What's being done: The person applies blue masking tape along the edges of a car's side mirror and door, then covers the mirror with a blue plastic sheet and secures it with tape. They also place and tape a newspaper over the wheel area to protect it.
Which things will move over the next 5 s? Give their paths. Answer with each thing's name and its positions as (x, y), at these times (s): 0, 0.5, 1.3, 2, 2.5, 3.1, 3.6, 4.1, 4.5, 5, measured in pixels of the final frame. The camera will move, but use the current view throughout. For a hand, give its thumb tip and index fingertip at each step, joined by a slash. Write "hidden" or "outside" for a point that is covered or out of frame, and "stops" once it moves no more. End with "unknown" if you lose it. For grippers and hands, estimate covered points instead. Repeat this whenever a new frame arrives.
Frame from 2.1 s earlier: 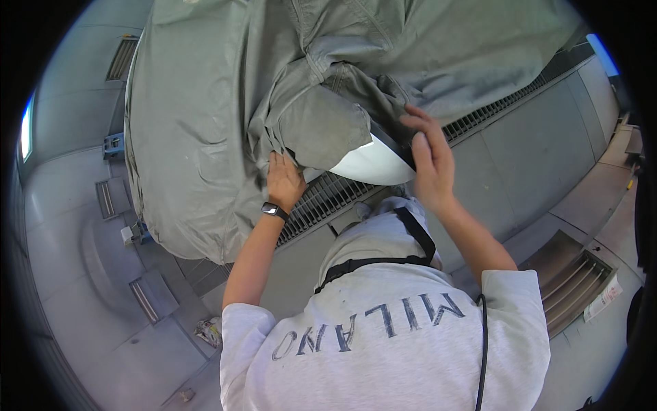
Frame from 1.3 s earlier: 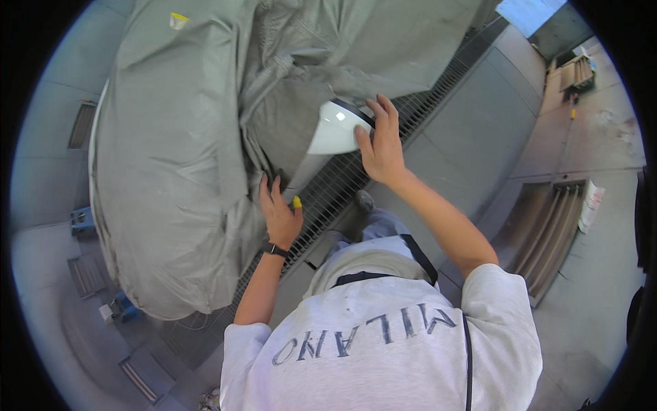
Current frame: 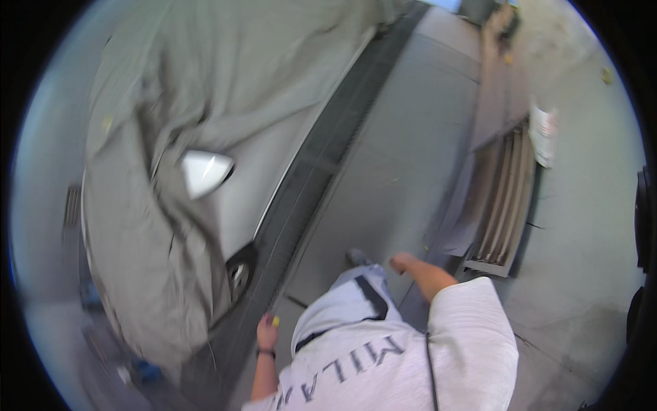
yellow masking tape roll: hidden hidden hidden hidden hidden hidden hidden (555, 19) (520, 15) (526, 25)
blue masking film roll with yellow tape edge: hidden hidden hidden (516, 5) (516, 5) (516, 5) (516, 5) (516, 5) (516, 5) (524, 15)
left hand: (276, 322)/(273, 315) (310, 349)/(310, 347) (331, 348)/(330, 345) (294, 310)/(297, 306) (310, 221)/(309, 219) (349, 98)/(349, 97) (398, 70)/(394, 72) (431, 33)/(431, 34) (405, 29)/(403, 30) (421, 44)/(417, 47)
right hand: (394, 269)/(395, 269) (380, 283)/(384, 278) (372, 265)/(374, 258) (402, 261)/(401, 259) (405, 231)/(406, 231) (546, 87)/(549, 88) unknown

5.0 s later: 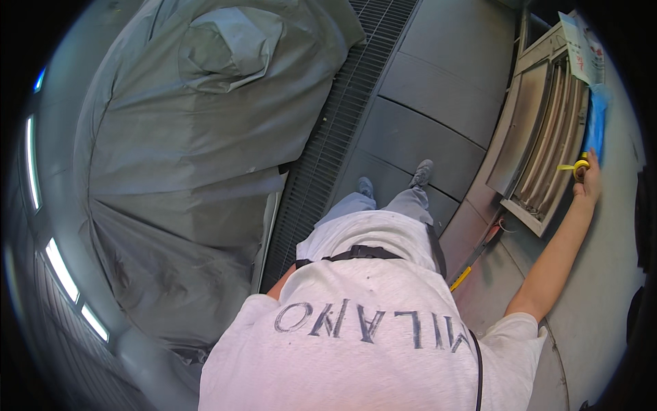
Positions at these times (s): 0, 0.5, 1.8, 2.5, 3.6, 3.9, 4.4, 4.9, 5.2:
grey fabric car cover: (195, 154) (195, 154) (195, 154) (195, 154) (167, 184) (167, 175) (171, 175) (174, 174) (178, 180)
yellow masking tape roll: (581, 167) hidden (315, 255) (307, 211) hidden hidden hidden hidden hidden
blue masking film roll with yellow tape edge: (596, 123) hidden (304, 269) (294, 212) (258, 204) stops
left hand: (316, 248)/(315, 244) (322, 205)/(324, 192) (302, 245)/(302, 241) (290, 193)/(290, 190) (232, 180)/(234, 173) (226, 179)/(227, 172) stops

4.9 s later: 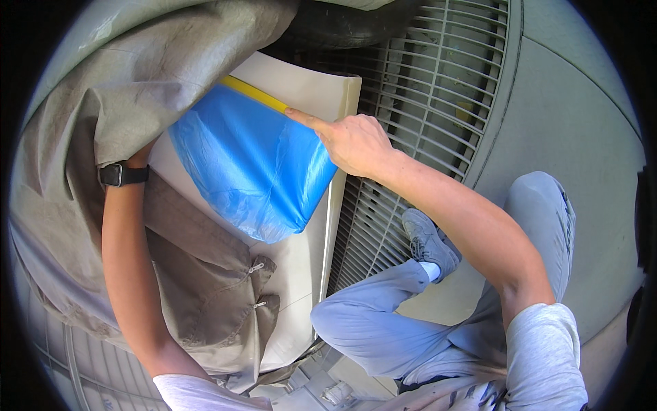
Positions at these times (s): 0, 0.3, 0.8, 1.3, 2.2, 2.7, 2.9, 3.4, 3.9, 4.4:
grey fabric car cover: (123, 123) (119, 132) (127, 159) (130, 187) stops
yellow masking tape roll: hidden hidden hidden (379, 188) (374, 200) (361, 209) (356, 207) (367, 249) (344, 284) hidden
blue masking film roll with yellow tape edge: (257, 159) (256, 160) (286, 170) (306, 175) (315, 185) (316, 198) (317, 206) (318, 217) (309, 223) (310, 227)
left hand: (157, 108)/(148, 94) (156, 110)/(148, 95) (253, 130)/(263, 95) (280, 141)/(297, 110) (301, 156)/(315, 128) (312, 164)/(323, 140) (315, 173)/(325, 151) (314, 175)/(324, 157) (307, 155)/(317, 146) (281, 193)/(307, 179)
right hand: (326, 134)/(291, 111) (326, 131)/(289, 110) (323, 131)/(313, 113) (340, 149)/(347, 150) (339, 164)/(346, 166) (330, 176)/(338, 180) (327, 178)/(336, 183) (360, 216)/(361, 227) (344, 251)/(349, 234) (339, 246)/(336, 225)

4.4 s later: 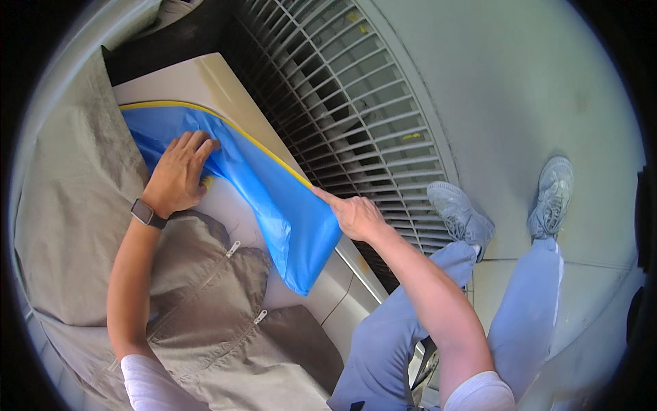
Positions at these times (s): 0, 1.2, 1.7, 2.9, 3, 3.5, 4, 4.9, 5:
yellow masking tape roll: hidden hidden hidden (380, 290) (380, 288) (376, 285) (400, 302) (402, 317) (401, 316)
blue masking film roll with yellow tape edge: (272, 200) (263, 207) (271, 222) (305, 257) (305, 258) (279, 221) (327, 286) (353, 303) (353, 303)
left hand: (206, 177)/(216, 146) (221, 148)/(235, 136) (256, 176)/(261, 162) (280, 193)/(281, 182) (285, 200)/(285, 189) (335, 262)/(332, 250) (349, 270)/(347, 258) stops
right hand: (337, 210)/(315, 188) (323, 224)/(303, 203) (317, 224)/(298, 205) (362, 272)/(367, 268) (360, 271)/(366, 268) (358, 271)/(370, 266) (386, 281)/(391, 286) (392, 310)/(400, 304) (392, 308)/(399, 302)

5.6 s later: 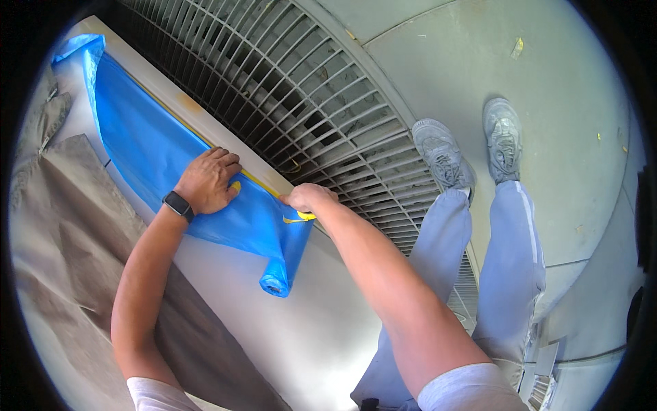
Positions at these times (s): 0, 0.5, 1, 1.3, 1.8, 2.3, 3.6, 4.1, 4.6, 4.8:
yellow masking tape roll: (307, 215) (380, 250) (369, 258) (364, 255) (363, 255) (387, 265) (406, 290) (404, 289) (414, 296) (413, 298)
blue masking film roll with yellow tape edge: (174, 170) (267, 232) (283, 235) (287, 236) (264, 222) (276, 235) (329, 269) (337, 272) (341, 278) (341, 279)
left hand: (234, 185)/(235, 168) (254, 190)/(251, 179) (250, 176)/(245, 171) (274, 198)/(272, 186) (323, 244)/(320, 228) (339, 252)/(336, 238) (372, 278)/(371, 264) (391, 293)/(387, 278) (397, 297)/(392, 282) (400, 299)/(396, 284)
right hand: (280, 199)/(299, 201) (353, 227)/(367, 235) (350, 244)/(362, 240) (347, 244)/(357, 239) (345, 246)/(356, 240) (370, 250)/(376, 252) (398, 282)/(401, 278) (397, 281)/(400, 277) (403, 291)/(409, 286) (403, 289)/(409, 286)

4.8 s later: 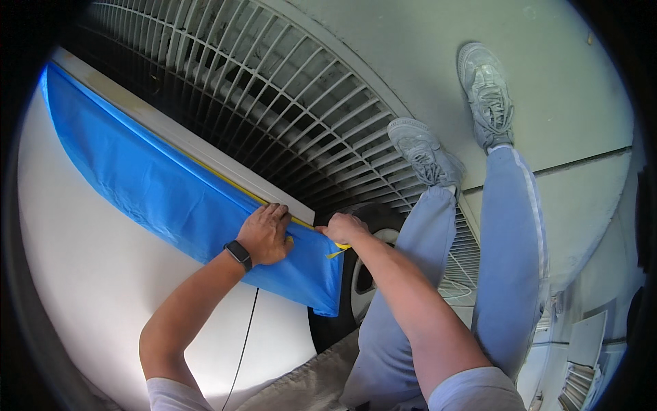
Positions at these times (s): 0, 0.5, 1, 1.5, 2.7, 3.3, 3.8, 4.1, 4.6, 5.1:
yellow masking tape roll: (343, 246) (343, 247) (379, 247) (407, 252) (398, 261) (392, 268) (386, 264) (385, 267) (381, 268) (407, 272)
blue masking film roll with yellow tape edge: (185, 200) (189, 199) (205, 208) (238, 218) (299, 254) (302, 258) (271, 236) (276, 241) (275, 234) (290, 232)
left hand: (290, 237)/(286, 211) (309, 248)/(304, 223) (316, 242)/(309, 222) (309, 226)/(302, 205) (292, 212)/(292, 206) (287, 204)/(283, 196) (329, 234)/(317, 226) (337, 240)/(327, 217) (368, 271)/(368, 248) (380, 271)/(371, 246)
right hand: (315, 228)/(336, 227) (318, 230)/(337, 226) (356, 232)/(369, 230) (386, 236)/(396, 237) (382, 243)/(383, 243) (366, 251)/(369, 252) (369, 248)/(373, 248) (369, 254)/(371, 253) (367, 253)/(372, 250) (389, 260)/(389, 256)

